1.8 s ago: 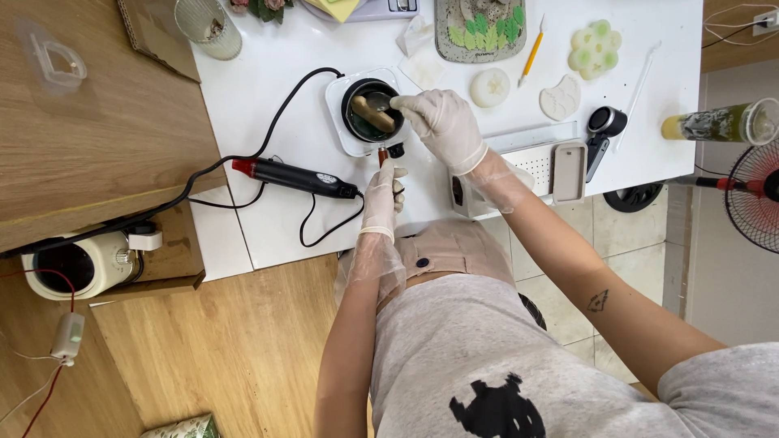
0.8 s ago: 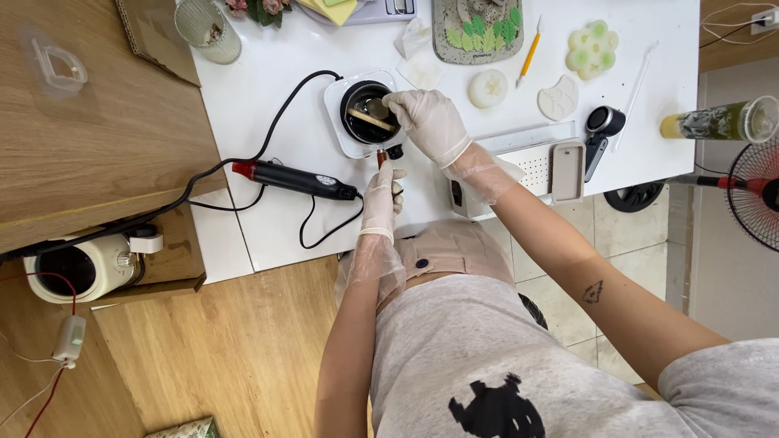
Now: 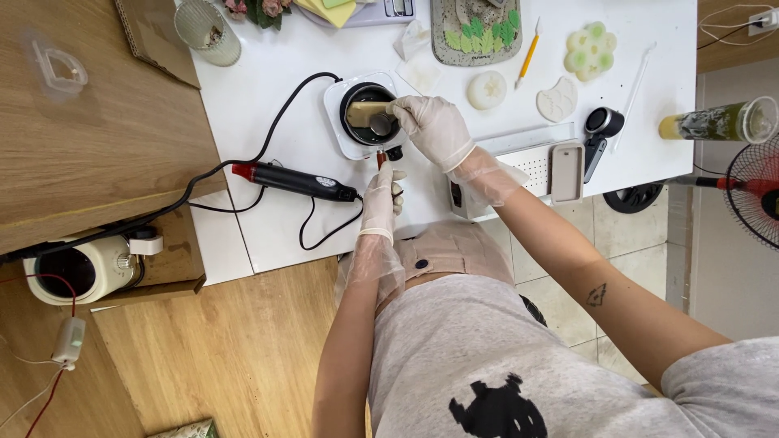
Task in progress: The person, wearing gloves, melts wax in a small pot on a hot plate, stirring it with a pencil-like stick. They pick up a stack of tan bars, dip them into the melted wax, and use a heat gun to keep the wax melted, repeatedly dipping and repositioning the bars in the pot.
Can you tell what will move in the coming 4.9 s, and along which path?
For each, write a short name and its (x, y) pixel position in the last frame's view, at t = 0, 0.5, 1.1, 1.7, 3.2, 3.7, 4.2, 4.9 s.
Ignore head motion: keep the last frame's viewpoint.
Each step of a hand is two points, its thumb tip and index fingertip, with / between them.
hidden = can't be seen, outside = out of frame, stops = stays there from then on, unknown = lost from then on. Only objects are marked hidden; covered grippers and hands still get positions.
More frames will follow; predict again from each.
tan wax bar: (365, 114) (368, 121) (364, 118) (361, 120) (357, 134) (355, 134) (354, 137) (351, 142)
right hand: (396, 111)/(394, 107) (396, 106)/(393, 102) (379, 96)/(382, 96) (358, 86)/(368, 90) (333, 83)/(343, 92) (330, 87)/(337, 95) (320, 92)/(335, 100) (316, 96)/(330, 104)

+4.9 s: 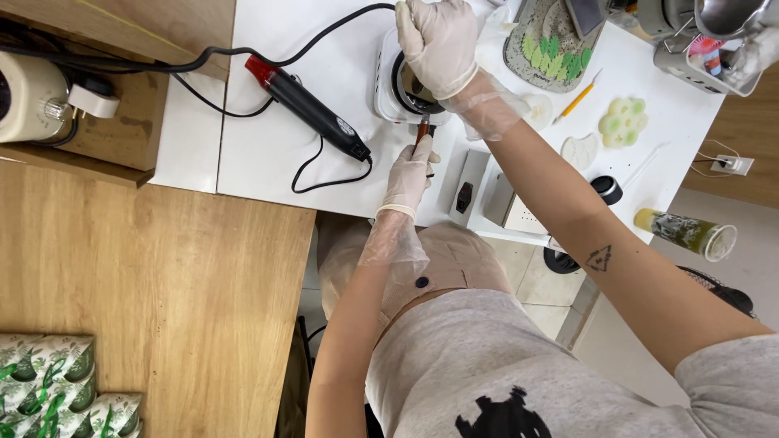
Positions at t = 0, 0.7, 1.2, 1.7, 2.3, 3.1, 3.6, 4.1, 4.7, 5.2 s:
metal spoon: hidden (460, 61) (465, 78) (458, 85) (446, 87) hidden hidden hidden (466, 83) (465, 73)
tan wax bar: (414, 83) (441, 74) (449, 81) (449, 75) (446, 79) (450, 86) (451, 85) (453, 83) (455, 85) (448, 85)
right hand: (403, 10)/(412, 29) (467, 79)/(464, 70) (482, 80)/(479, 82) (466, 103)/(467, 95) (468, 66)/(466, 72) (450, 64)/(457, 71) (450, 77)/(455, 77) (461, 68)/(472, 79) (474, 85)/(476, 81) (474, 76)/(474, 75)

